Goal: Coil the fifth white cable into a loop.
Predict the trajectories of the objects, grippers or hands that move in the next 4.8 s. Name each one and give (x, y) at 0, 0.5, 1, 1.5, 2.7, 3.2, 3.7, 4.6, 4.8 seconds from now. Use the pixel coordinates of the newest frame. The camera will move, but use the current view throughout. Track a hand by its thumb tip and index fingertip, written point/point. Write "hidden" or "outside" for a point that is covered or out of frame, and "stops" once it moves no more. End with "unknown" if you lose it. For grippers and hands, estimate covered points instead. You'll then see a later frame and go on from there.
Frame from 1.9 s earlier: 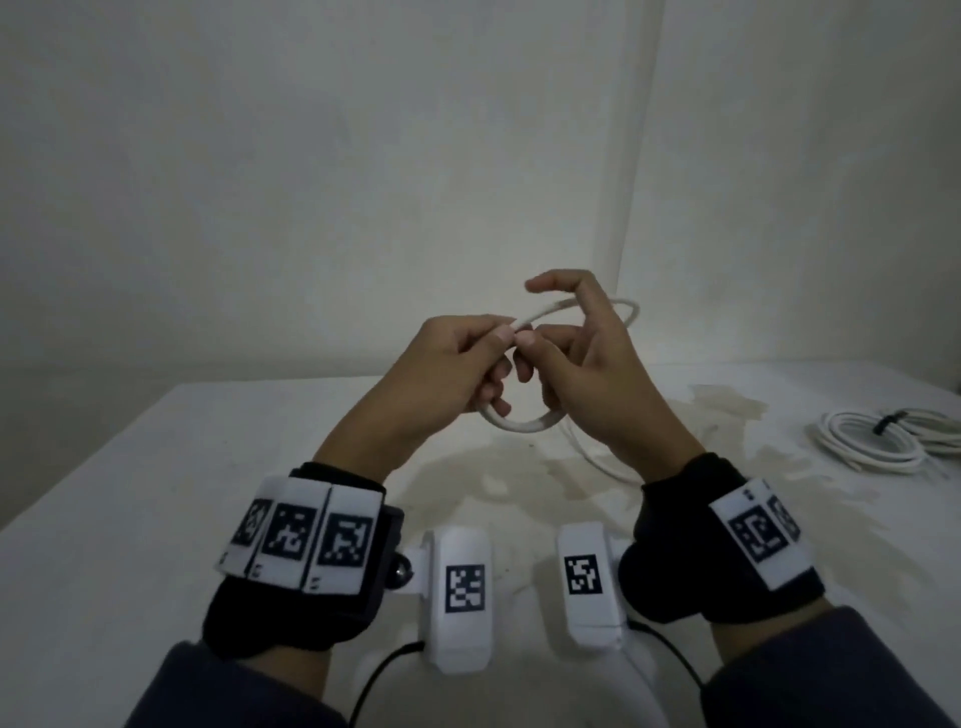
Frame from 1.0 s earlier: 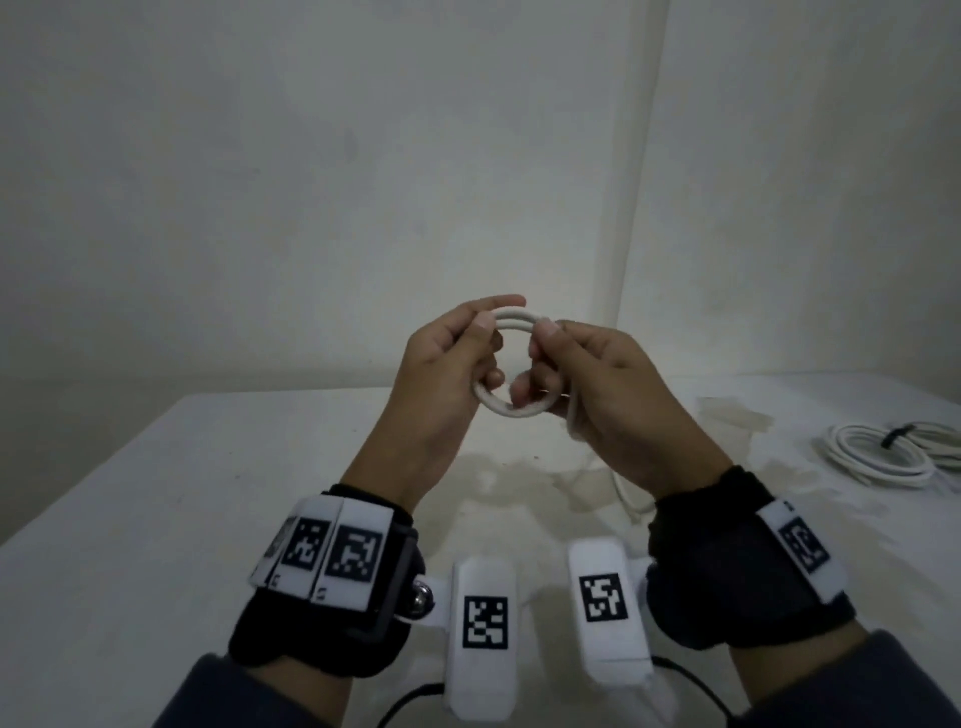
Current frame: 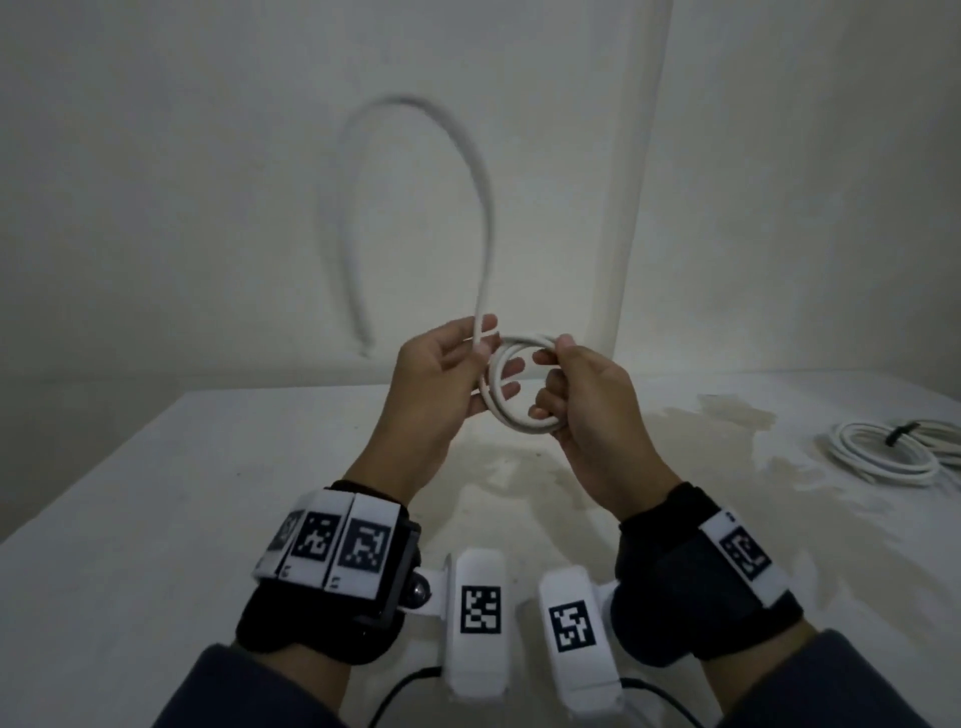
white cable: (521, 381) (521, 398) (501, 398) (455, 369) (535, 371) (591, 374) (599, 359) (535, 389) (533, 391)
left hand: (485, 342)/(498, 319) (487, 347)/(527, 347) (475, 352)/(508, 353) (421, 326)/(447, 314) (495, 324)/(535, 311) (543, 348)/(557, 364) (494, 349)/(515, 377) (507, 336)/(535, 329) (513, 341)/(547, 326)
right hand: (564, 337)/(538, 359) (542, 353)/(554, 372) (585, 339)/(520, 359) (556, 382)/(538, 389) (565, 321)/(546, 333) (634, 310)/(623, 353) (663, 312)/(640, 348) (564, 326)/(564, 370) (561, 327)/(555, 363)

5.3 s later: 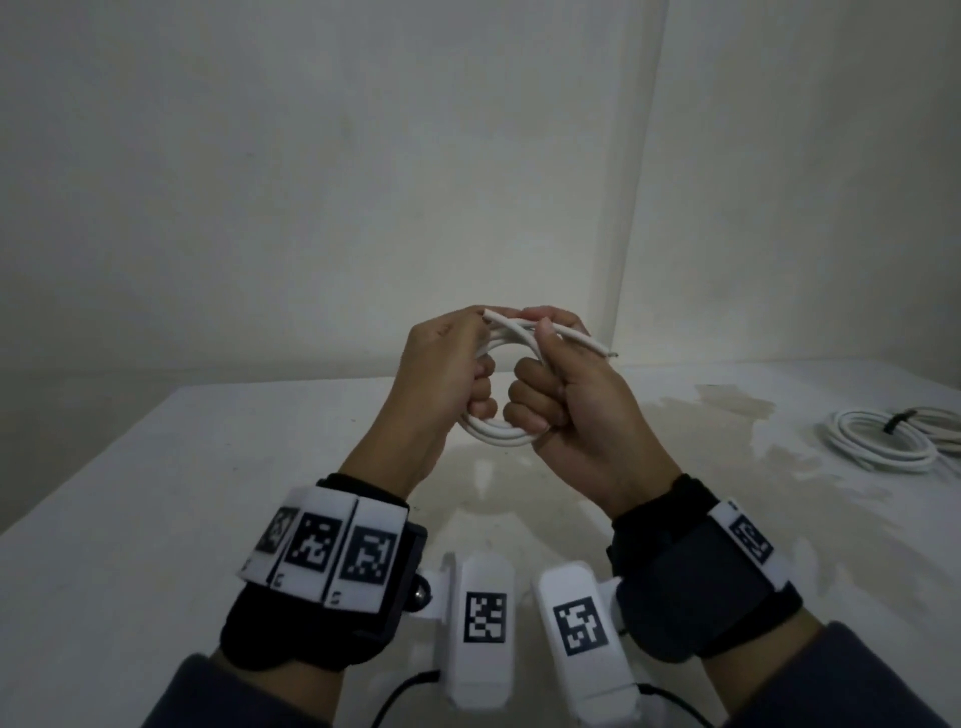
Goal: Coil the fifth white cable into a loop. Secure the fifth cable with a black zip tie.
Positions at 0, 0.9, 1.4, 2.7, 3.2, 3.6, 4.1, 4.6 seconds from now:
white cable: (508, 380) (490, 367) (523, 378) (589, 485) (648, 550) (569, 492) (468, 405) (487, 401)
black zip tie: hidden hidden hidden outside outside (831, 437) (504, 290) (484, 315)
left hand: (484, 326)/(531, 323) (456, 299)/(464, 317) (484, 314)/(491, 326) (578, 406)/(554, 414) (628, 484)/(612, 492) (563, 419)/(541, 433) (461, 323)/(449, 339) (463, 312)/(482, 323)
right hand: (537, 322)/(521, 322) (533, 324)/(528, 324) (532, 348)/(553, 352) (601, 404)/(601, 426) outside (739, 435)/(728, 424) (470, 341)/(473, 329) (475, 344)/(481, 330)

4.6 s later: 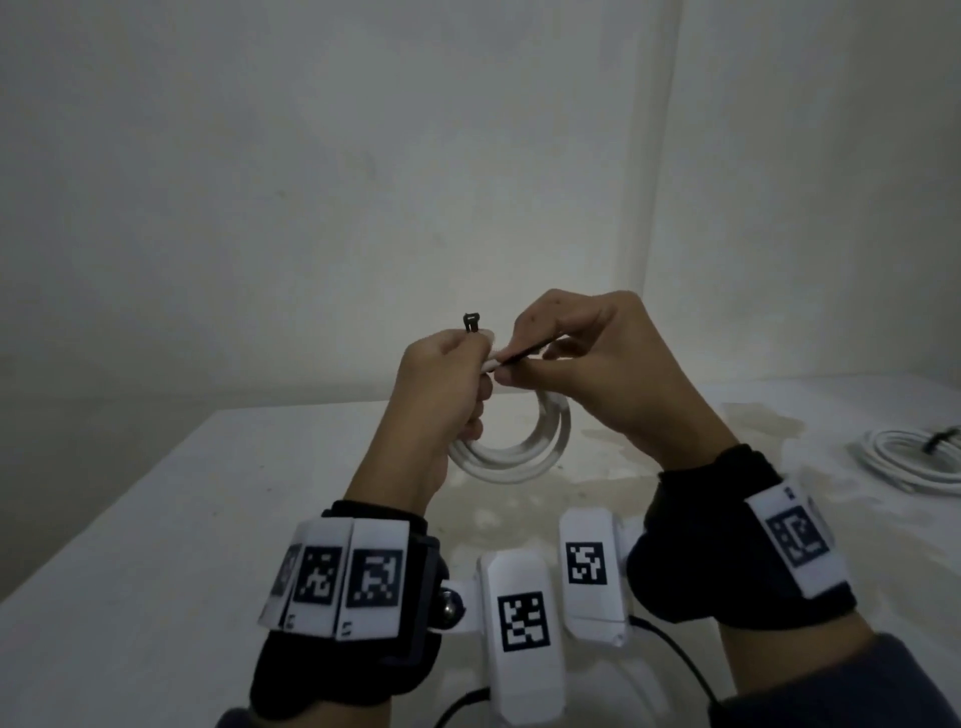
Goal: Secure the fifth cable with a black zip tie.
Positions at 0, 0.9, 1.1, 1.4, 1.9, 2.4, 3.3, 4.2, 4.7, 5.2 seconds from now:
white cable: (510, 425) (512, 409) (513, 409) (510, 409) (514, 409) (524, 419) (529, 416) (579, 426) (635, 446) (567, 435)
black zip tie: (510, 357) (530, 336) (533, 336) (529, 335) (536, 339) (555, 349) (549, 326) (600, 328) (721, 314) (667, 331)
left hand: (487, 339)/(504, 350) (502, 308)/(534, 302) (503, 310)/(534, 307) (497, 308)/(532, 315) (509, 309)/(542, 315) (533, 318)/(563, 320) (526, 314)/(555, 324) (583, 302)/(598, 354) (650, 342)/(630, 387) (595, 336)/(586, 359)
right hand: (498, 371)/(504, 358) (524, 325)/(503, 279) (525, 329)/(502, 287) (523, 342)/(500, 276) (523, 339)/(500, 288) (541, 333)/(533, 316) (531, 338)/(536, 319) (571, 290)/(562, 312) (647, 254)/(636, 265) (571, 324)/(572, 343)

